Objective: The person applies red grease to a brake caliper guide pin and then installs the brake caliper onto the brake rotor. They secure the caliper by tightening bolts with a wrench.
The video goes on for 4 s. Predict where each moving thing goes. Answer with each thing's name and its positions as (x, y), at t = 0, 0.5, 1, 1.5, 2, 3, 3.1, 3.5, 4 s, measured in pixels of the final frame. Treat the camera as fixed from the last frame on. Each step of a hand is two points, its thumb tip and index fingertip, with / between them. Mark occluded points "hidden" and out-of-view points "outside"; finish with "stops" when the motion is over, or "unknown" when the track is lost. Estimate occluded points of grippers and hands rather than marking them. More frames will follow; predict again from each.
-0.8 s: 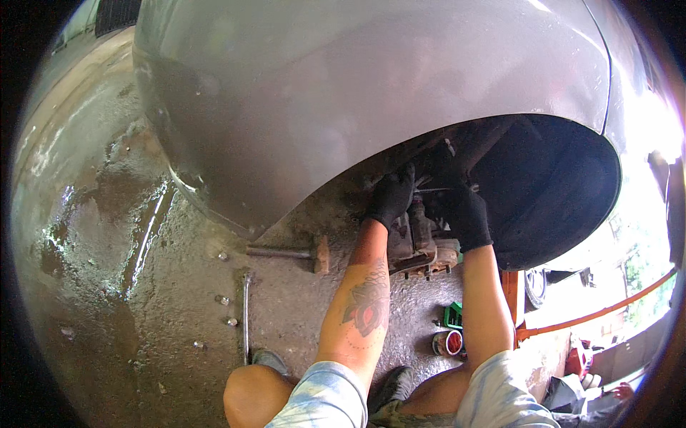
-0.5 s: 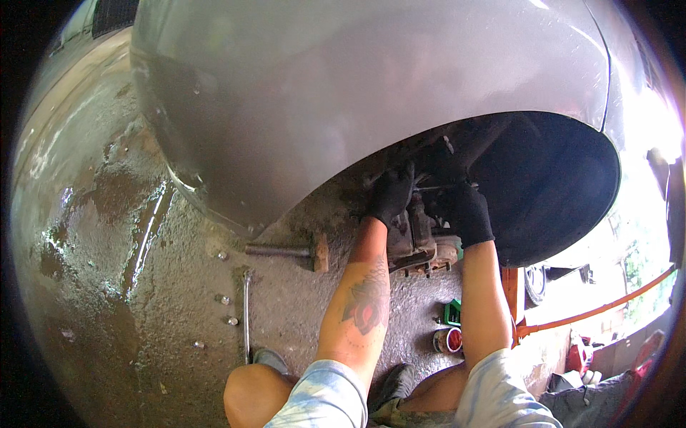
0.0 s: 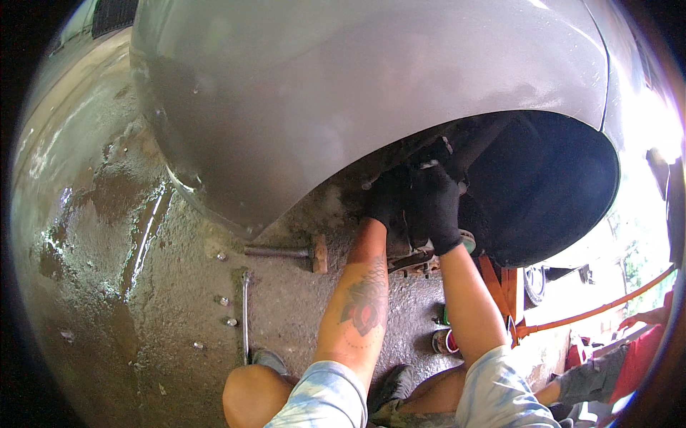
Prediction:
small silver combination wrench: (422, 173) (432, 173) (445, 186) (423, 170) (443, 185) (447, 178) (441, 175) (425, 175) (446, 185)
left hand: (410, 175)/(407, 167) (413, 177)/(406, 172) (412, 169)/(405, 165) (411, 173)/(407, 161) (410, 175)/(404, 161) (415, 170)/(406, 151) (414, 171)/(405, 156) (413, 174)/(409, 165) (412, 172)/(407, 169)
right hand: (418, 181)/(423, 168) (428, 176)/(434, 164) (444, 189)/(448, 178) (423, 169)/(427, 160) (442, 189)/(446, 180) (445, 177)/(446, 170) (438, 176)/(439, 169) (422, 178)/(424, 171) (437, 197)/(436, 187)

